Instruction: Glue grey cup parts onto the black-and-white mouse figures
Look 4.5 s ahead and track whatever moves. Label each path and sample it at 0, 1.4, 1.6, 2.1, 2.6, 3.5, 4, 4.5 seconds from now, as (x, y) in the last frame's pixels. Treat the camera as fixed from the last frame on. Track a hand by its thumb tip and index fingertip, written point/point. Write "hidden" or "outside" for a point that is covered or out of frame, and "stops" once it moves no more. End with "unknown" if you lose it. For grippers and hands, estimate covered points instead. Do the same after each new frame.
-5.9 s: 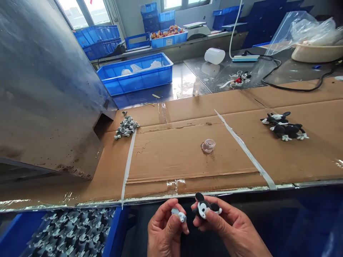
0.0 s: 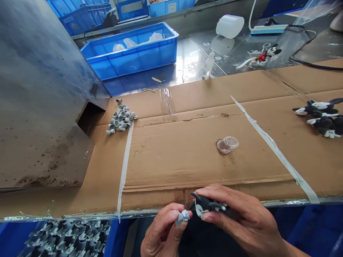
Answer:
left hand: (188, 221)/(178, 215) (190, 216)/(179, 209) (190, 217)/(180, 209) (189, 217)/(181, 209) (190, 217)/(184, 211) (190, 218)/(188, 212) stops
right hand: (205, 210)/(198, 196) (204, 212)/(195, 198) (204, 212)/(194, 198) (201, 213)/(194, 197) (205, 215)/(196, 201) (206, 214)/(196, 204) stops

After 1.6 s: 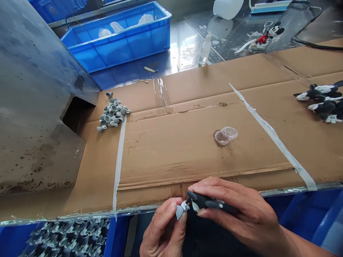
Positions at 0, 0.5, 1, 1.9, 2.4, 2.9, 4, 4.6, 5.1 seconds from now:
left hand: (187, 212)/(177, 205) (187, 211)/(178, 204) (188, 211)/(181, 206) (187, 212)/(185, 207) stops
right hand: (201, 207)/(190, 195) (198, 208)/(190, 193) (202, 210)/(193, 197) (203, 210)/(193, 199) (203, 210)/(191, 199) stops

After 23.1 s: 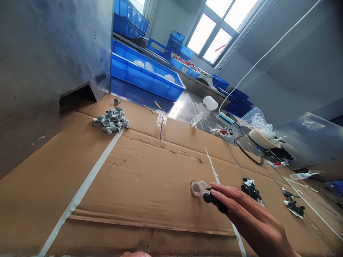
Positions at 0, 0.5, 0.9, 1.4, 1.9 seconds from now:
black-and-white mouse figure: (216, 200) (245, 239) outside outside outside
right hand: (229, 204)/(213, 195) (241, 243)/(235, 224) outside/(182, 248) outside/(171, 246) outside/(167, 248)

